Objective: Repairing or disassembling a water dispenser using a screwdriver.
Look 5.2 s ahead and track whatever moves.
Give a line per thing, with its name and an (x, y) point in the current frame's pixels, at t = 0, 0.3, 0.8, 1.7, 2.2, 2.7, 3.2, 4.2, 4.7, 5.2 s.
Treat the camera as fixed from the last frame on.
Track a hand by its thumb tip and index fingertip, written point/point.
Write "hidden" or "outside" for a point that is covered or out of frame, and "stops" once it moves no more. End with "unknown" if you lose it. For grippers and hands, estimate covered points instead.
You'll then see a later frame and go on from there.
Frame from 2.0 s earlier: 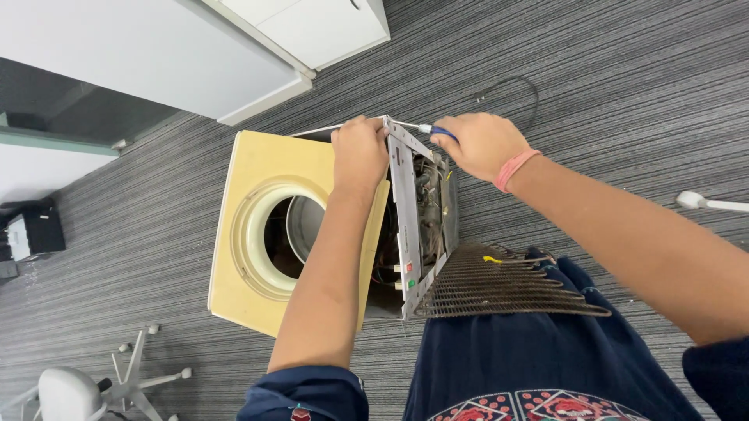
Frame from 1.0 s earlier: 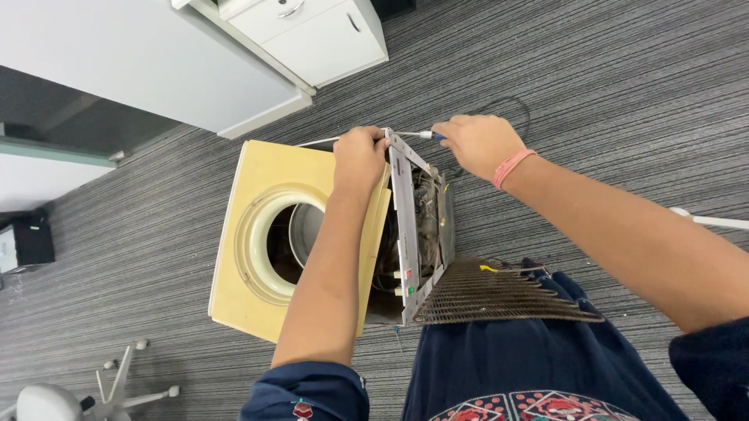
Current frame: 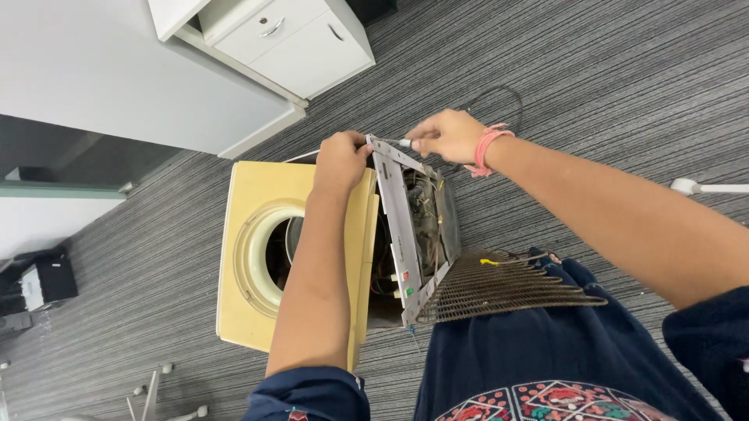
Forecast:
blue-handled screwdriver with white collar: (407, 143) (406, 138) (407, 138) (404, 140) (408, 144) (676, 230) outside outside outside (702, 51)
left hand: (370, 146)/(366, 142) (369, 145)/(368, 141) (369, 146)/(369, 138) (364, 147)/(364, 140) (365, 149)/(361, 139) (360, 143)/(354, 137) (381, 171)/(346, 153) outside/(351, 413) outside/(387, 414) (337, 271)/(337, 253)
right hand: (415, 145)/(410, 140) (413, 140)/(411, 138) (418, 139)/(413, 141) (419, 144)/(405, 135) (423, 145)/(409, 141) (697, 247)/(688, 229) outside outside outside (736, 49)/(719, 53)

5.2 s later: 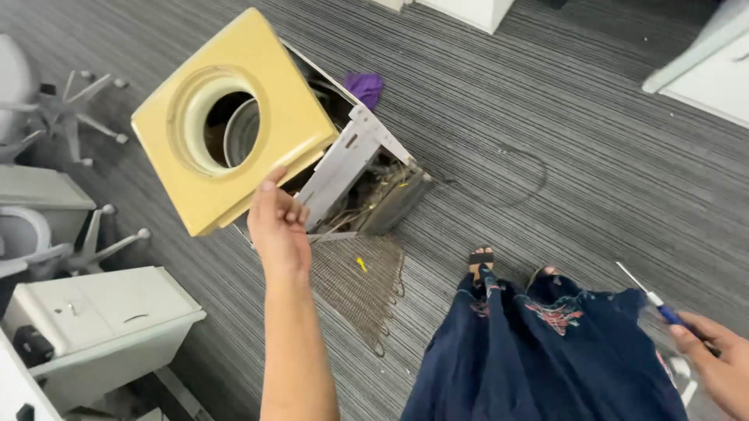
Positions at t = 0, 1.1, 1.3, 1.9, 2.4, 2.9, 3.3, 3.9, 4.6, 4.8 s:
blue-handled screwdriver with white collar: (661, 306) (354, 115) (358, 112) (352, 115) (356, 110) (355, 108) (358, 108) (359, 94) (362, 98) (358, 115)
left hand: (264, 183)/(280, 171) (320, 85)/(323, 81) (319, 86)/(325, 79) (316, 83)/(322, 74) (321, 87)/(325, 75) (324, 86)/(325, 73) (320, 81)/(321, 76) (323, 80)/(325, 82) stops
right hand: (673, 328)/(668, 319) (361, 131)/(357, 119) (359, 126)/(356, 112) (357, 132)/(354, 116) (360, 126)/(358, 111) (364, 116)/(358, 118) (365, 111)/(360, 112) (362, 102)/(366, 95) (363, 105)/(368, 99) (357, 117)/(346, 125)

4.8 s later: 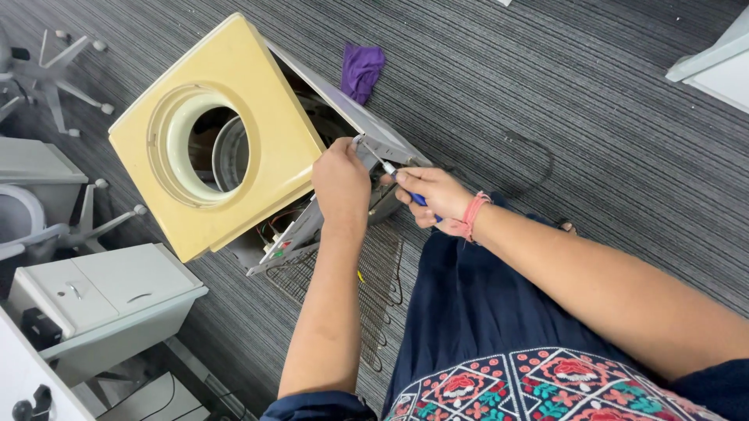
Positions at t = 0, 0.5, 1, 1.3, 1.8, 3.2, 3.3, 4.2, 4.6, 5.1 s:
blue-handled screwdriver with white collar: (396, 174) (392, 159) (388, 158) (382, 167) (384, 157) (387, 177) (389, 175) (392, 170) (386, 163) (388, 164)
left hand: (351, 145)/(353, 144) (343, 143)/(347, 144) (338, 138)/(341, 143) (335, 142)/(338, 145) (335, 142)/(340, 144) (334, 143)/(338, 136) (335, 144)/(340, 139) (335, 147)/(339, 144) (329, 143)/(334, 145) (338, 153)/(335, 145)
right hand: (396, 178)/(382, 186) (398, 167)/(397, 161) (389, 172)/(385, 156) (388, 170)/(382, 168) (393, 169)/(387, 152) (401, 181)/(384, 190) (401, 180)/(385, 188) (399, 182)/(392, 180) (396, 176)/(395, 173) (391, 177)/(392, 164)

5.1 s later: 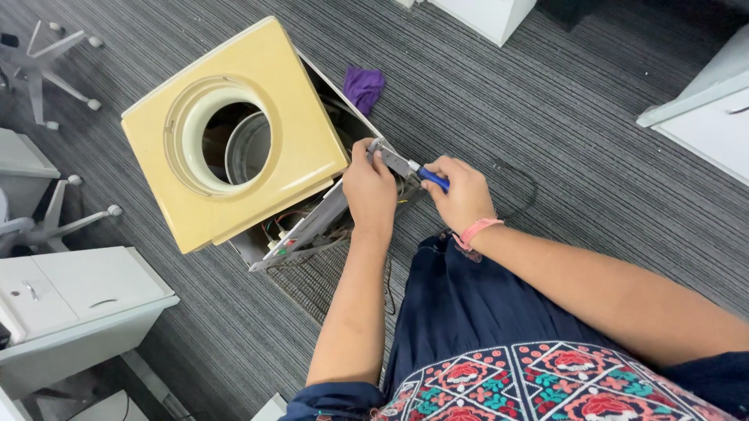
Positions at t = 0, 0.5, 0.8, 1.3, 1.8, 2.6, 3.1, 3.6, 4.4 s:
blue-handled screwdriver with white collar: (421, 171) (417, 173) (416, 174) (545, 181) (728, 231) (635, 214) (653, 164) (592, 105) (395, 89)
handful of small screws: hidden hidden hidden hidden (507, 292) (507, 368) (480, 309) (425, 252) (328, 310)
left hand: (379, 152)/(377, 145) (373, 157)/(385, 166) (371, 149)/(379, 149) (396, 184)/(399, 195) (494, 283)/(499, 251) (497, 368)/(485, 345) (471, 306)/(464, 278) (420, 246)/(407, 231) (318, 305)/(311, 301)
right hand: (422, 182)/(425, 171) (427, 185)/(424, 169) (425, 186)/(422, 168) (547, 195)/(551, 179) (733, 244)/(742, 235) (645, 217)/(642, 217) (663, 174)/(658, 168) (603, 111)/(592, 107) (396, 92)/(392, 98)

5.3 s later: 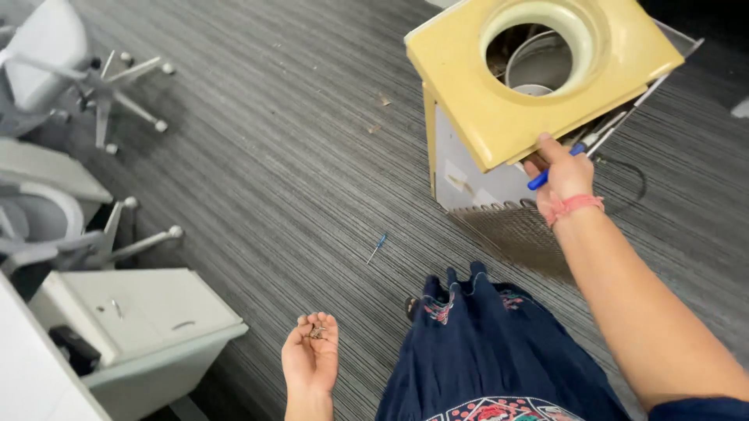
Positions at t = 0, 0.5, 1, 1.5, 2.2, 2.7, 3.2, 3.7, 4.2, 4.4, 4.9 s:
blue-handled screwdriver with white collar: (576, 151) (562, 159) (569, 143) (578, 146) (575, 158) (582, 151) (637, 116) (616, 138) (615, 160) (627, 185) (627, 175)
yellow water dispenser top cover: (538, 53) (522, 53) (508, 23) (505, 12) (504, 54) (507, 25) (510, 41) (521, 32) (530, 33) (534, 34) (538, 30)
left hand: (310, 322)/(305, 316) (331, 193)/(345, 189) (391, 93)/(391, 108) (391, 104)/(393, 113) (367, 74)/(361, 64) (423, 53)/(419, 46) (417, 25)/(440, 32) (424, 26)/(439, 38) (433, 48)/(427, 47) (435, 50)/(436, 58) (445, 47)/(443, 56)
right hand: (547, 132)/(551, 135) (517, 144)/(521, 141) (530, 137)/(543, 144) (540, 142)/(557, 146) (548, 152)/(552, 158) (561, 151)/(568, 161) (622, 124)/(605, 120) (608, 137)/(593, 153) (607, 161)/(594, 172) (607, 182)/(591, 193) (615, 172)/(610, 186)

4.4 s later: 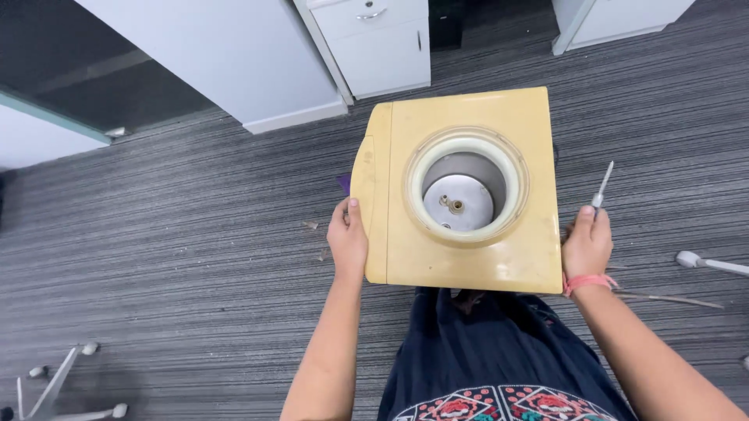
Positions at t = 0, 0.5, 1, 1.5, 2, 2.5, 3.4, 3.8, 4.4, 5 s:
blue-handled screwdriver with white collar: (598, 200) (595, 197) (650, 240) (593, 353) (576, 370) (590, 337) (626, 267) (564, 259) (547, 267) (548, 267)
yellow water dispenser top cover: (462, 188) (466, 186) (504, 194) (504, 194) (504, 194) (504, 194) (505, 196) (524, 176) (514, 164) (513, 166)
left hand: (353, 201)/(356, 199) (358, 188)/(358, 188) (409, 282)/(413, 271) (545, 331)/(557, 311) (554, 359)/(563, 330) (557, 343)/(563, 329) (535, 237)/(486, 227) (524, 218)/(487, 215) (519, 211)/(486, 211) (521, 209)/(484, 214)
right hand: (581, 208)/(573, 221) (585, 202)/(587, 210) (648, 250)/(635, 248) (592, 377)/(578, 336) (585, 387)/(568, 365) (581, 359)/(573, 338) (596, 288)/(596, 287) (557, 287)/(555, 284) (540, 295)/(536, 296) (539, 289)/(531, 287)

